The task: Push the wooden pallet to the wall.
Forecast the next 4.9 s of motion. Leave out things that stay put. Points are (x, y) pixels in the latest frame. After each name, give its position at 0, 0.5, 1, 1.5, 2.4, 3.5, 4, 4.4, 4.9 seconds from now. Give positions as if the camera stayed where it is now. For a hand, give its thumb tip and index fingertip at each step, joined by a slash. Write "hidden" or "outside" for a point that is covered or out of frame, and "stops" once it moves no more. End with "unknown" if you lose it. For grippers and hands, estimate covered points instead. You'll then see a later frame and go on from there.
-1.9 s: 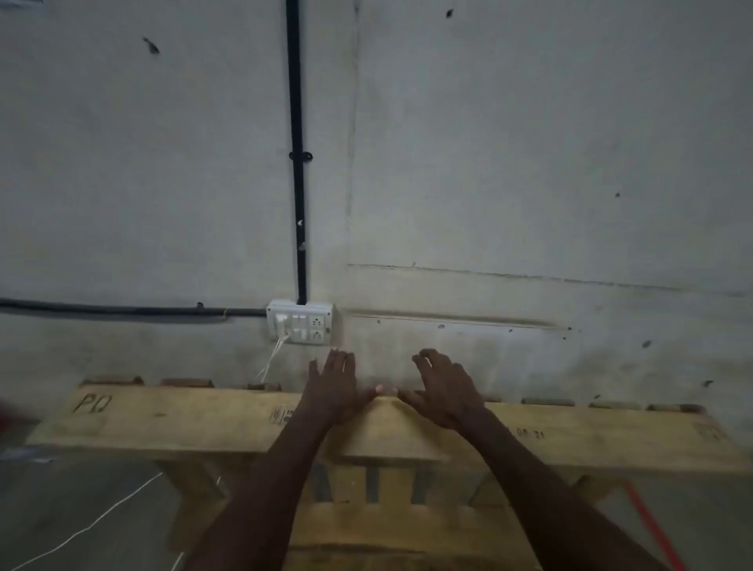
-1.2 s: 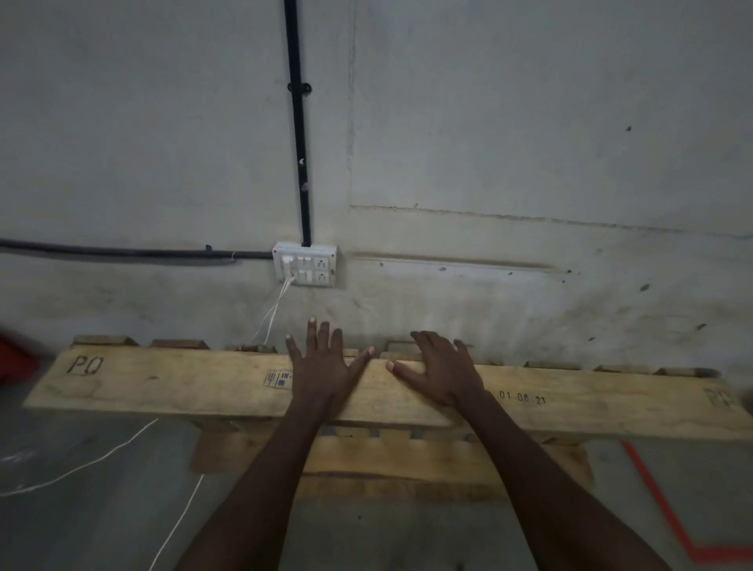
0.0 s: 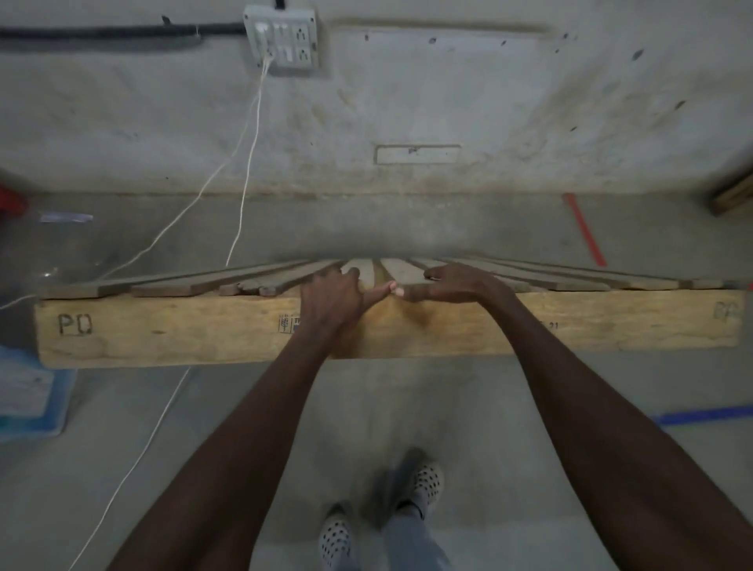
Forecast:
wooden pallet: (388, 294) (380, 325) (368, 377) (384, 394) (388, 402) (392, 382) stops
left hand: (391, 289)/(350, 284) (389, 390)/(352, 361) (390, 526)/(354, 490) (379, 550)/(349, 515) (380, 552)/(355, 522) outside outside outside outside
right hand: (398, 291)/(428, 274) (386, 378)/(407, 372) (385, 506)/(414, 458) (381, 542)/(407, 498) (377, 544)/(399, 508) outside outside outside outside

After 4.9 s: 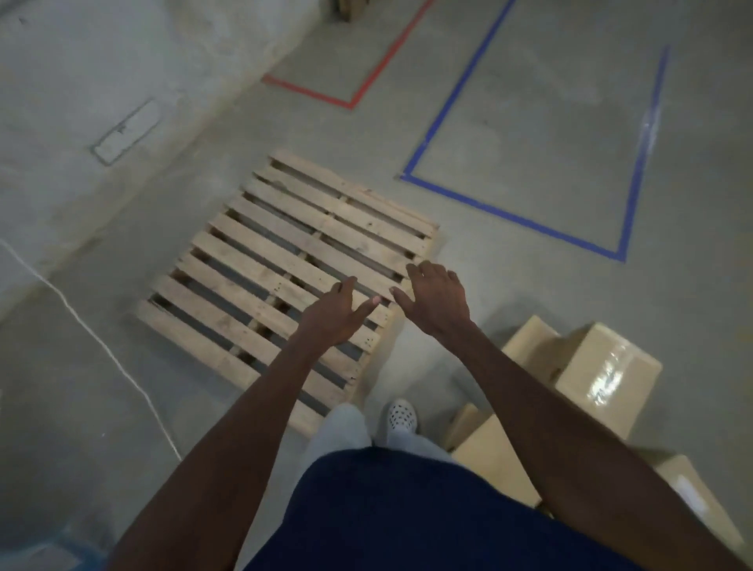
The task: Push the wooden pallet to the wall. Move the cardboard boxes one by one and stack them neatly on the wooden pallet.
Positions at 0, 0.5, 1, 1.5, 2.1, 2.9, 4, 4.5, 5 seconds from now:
cardboard box with one barcode label: (492, 461) (492, 461) (492, 461) (492, 461) (492, 461) (503, 482) hidden outside (193, 485)
left hand: (379, 299)/(352, 276) (405, 405)/(400, 355) (441, 545)/(454, 465) outside/(518, 513) (495, 529)/(488, 480) (462, 437)/(468, 455) unknown
right hand: (394, 290)/(411, 273) (471, 458)/(493, 449) outside outside (545, 552)/(553, 557) (553, 524)/(544, 517) unknown

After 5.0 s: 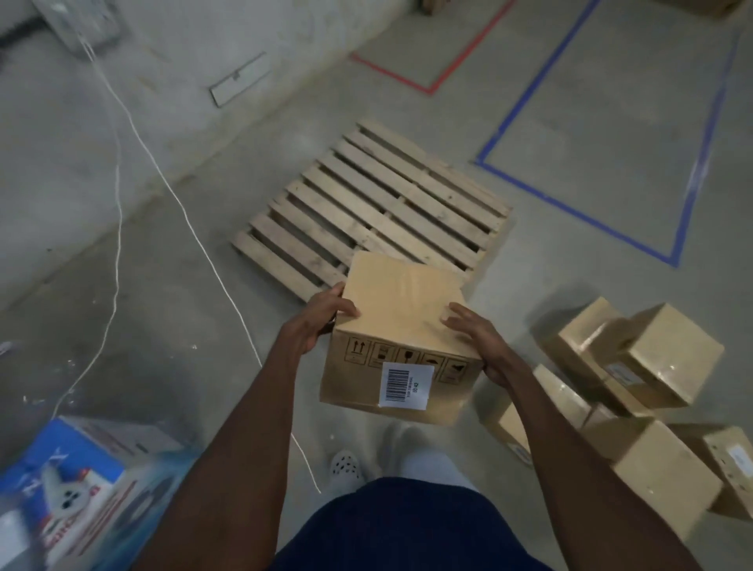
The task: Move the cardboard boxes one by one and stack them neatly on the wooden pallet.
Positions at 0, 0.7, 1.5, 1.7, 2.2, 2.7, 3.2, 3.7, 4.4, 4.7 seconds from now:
cardboard box with one barcode label: (400, 336) (323, 201) (334, 220) (339, 227) (338, 235) (334, 232) (328, 230) stops
left hand: (359, 314)/(364, 291) (292, 168)/(290, 157) (309, 205)/(307, 198) (305, 219)/(307, 202) (299, 230)/(306, 208) (308, 230)/(308, 205) (339, 225)/(346, 201) (429, 307)/(446, 274) (587, 435)/(599, 403) (695, 484)/(691, 450)
right hand: (438, 318)/(446, 305) (336, 180)/(361, 174) (326, 221)/(350, 217) (325, 229)/(349, 225) (323, 237)/(347, 232) (321, 231)/(348, 226) (342, 219)/(367, 222) (439, 312)/(470, 331) (597, 498)/(616, 523) (707, 559)/outside

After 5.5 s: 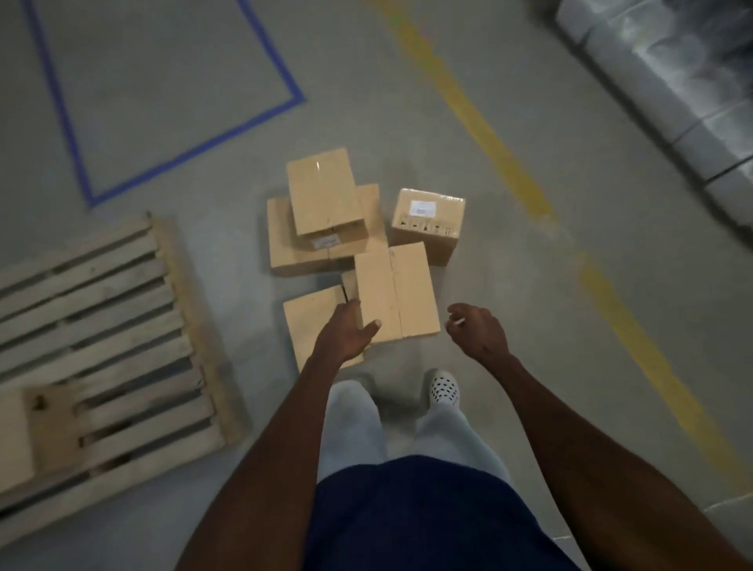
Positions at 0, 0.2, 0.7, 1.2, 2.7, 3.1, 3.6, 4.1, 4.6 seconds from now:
cardboard box with two labels and dark seam: (397, 292) (397, 292) (397, 292) (398, 290) (390, 372) (308, 478) outside outside outside
left hand: (379, 320)/(357, 301) (386, 314)/(364, 300) (382, 323)/(359, 306) (386, 319)/(362, 312) (305, 437)/(329, 419) (234, 570)/(240, 554) outside outside outside
right hand: (448, 325)/(448, 311) (441, 307)/(441, 295) (422, 309)/(424, 296) (416, 308)/(428, 296) (400, 309)/(399, 323) (286, 457)/(285, 442) outside outside outside

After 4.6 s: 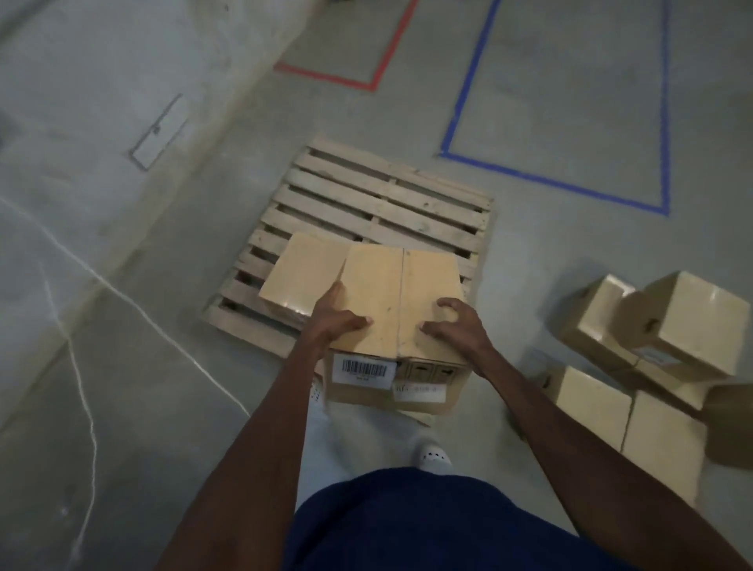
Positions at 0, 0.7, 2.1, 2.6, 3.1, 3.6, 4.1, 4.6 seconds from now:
cardboard box with two labels and dark seam: (397, 324) (369, 288) (373, 300) (376, 297) (371, 293) stops
left hand: (371, 319)/(339, 285) (338, 277)/(325, 249) (318, 325)/(335, 299) (320, 321)/(334, 298) (336, 326)/(338, 299) (342, 318)/(342, 289) (441, 403)/(451, 368) (678, 557)/(686, 511)
right hand: (419, 324)/(435, 304) (370, 292)/(394, 278) (356, 337)/(376, 313) (359, 341)/(379, 312) (357, 334)/(374, 313) (343, 319)/(359, 307) (453, 425)/(484, 414) outside

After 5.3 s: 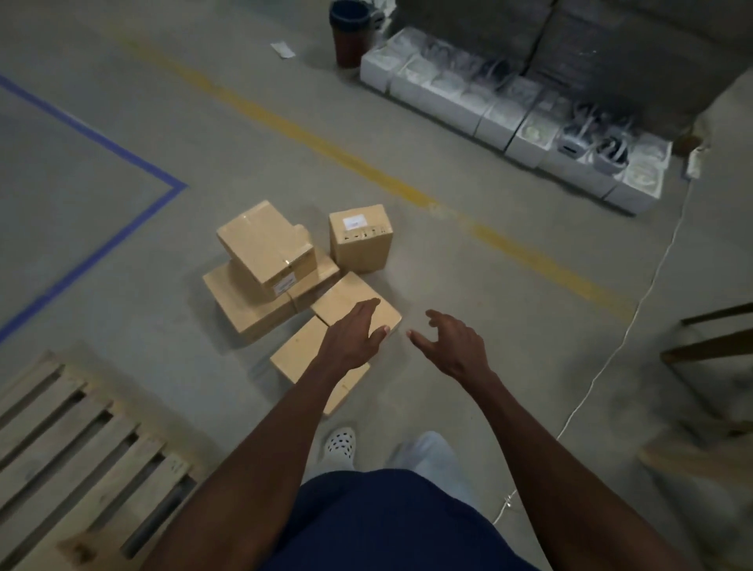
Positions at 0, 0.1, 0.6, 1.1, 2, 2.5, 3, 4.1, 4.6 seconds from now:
cardboard box with several shipping labels: (360, 237) (360, 237) (360, 237) (360, 237) (362, 241) (372, 197) (373, 140) (241, 90) (132, 87)
left hand: (386, 325)/(376, 299) (397, 308)/(387, 283) (442, 226)/(425, 215) (410, 177)/(393, 171) (348, 217)/(328, 223) (329, 180)/(340, 191) (334, 122)/(343, 126) (194, 60)/(212, 66) (69, 51)/(91, 52)
right hand: (409, 332)/(429, 312) (425, 310)/(442, 293) (486, 210)/(493, 202) (434, 155)/(437, 152) (370, 204)/(377, 215) (379, 154)/(380, 157) (365, 70)/(366, 87) (222, 25)/(226, 39) (72, 16)/(88, 33)

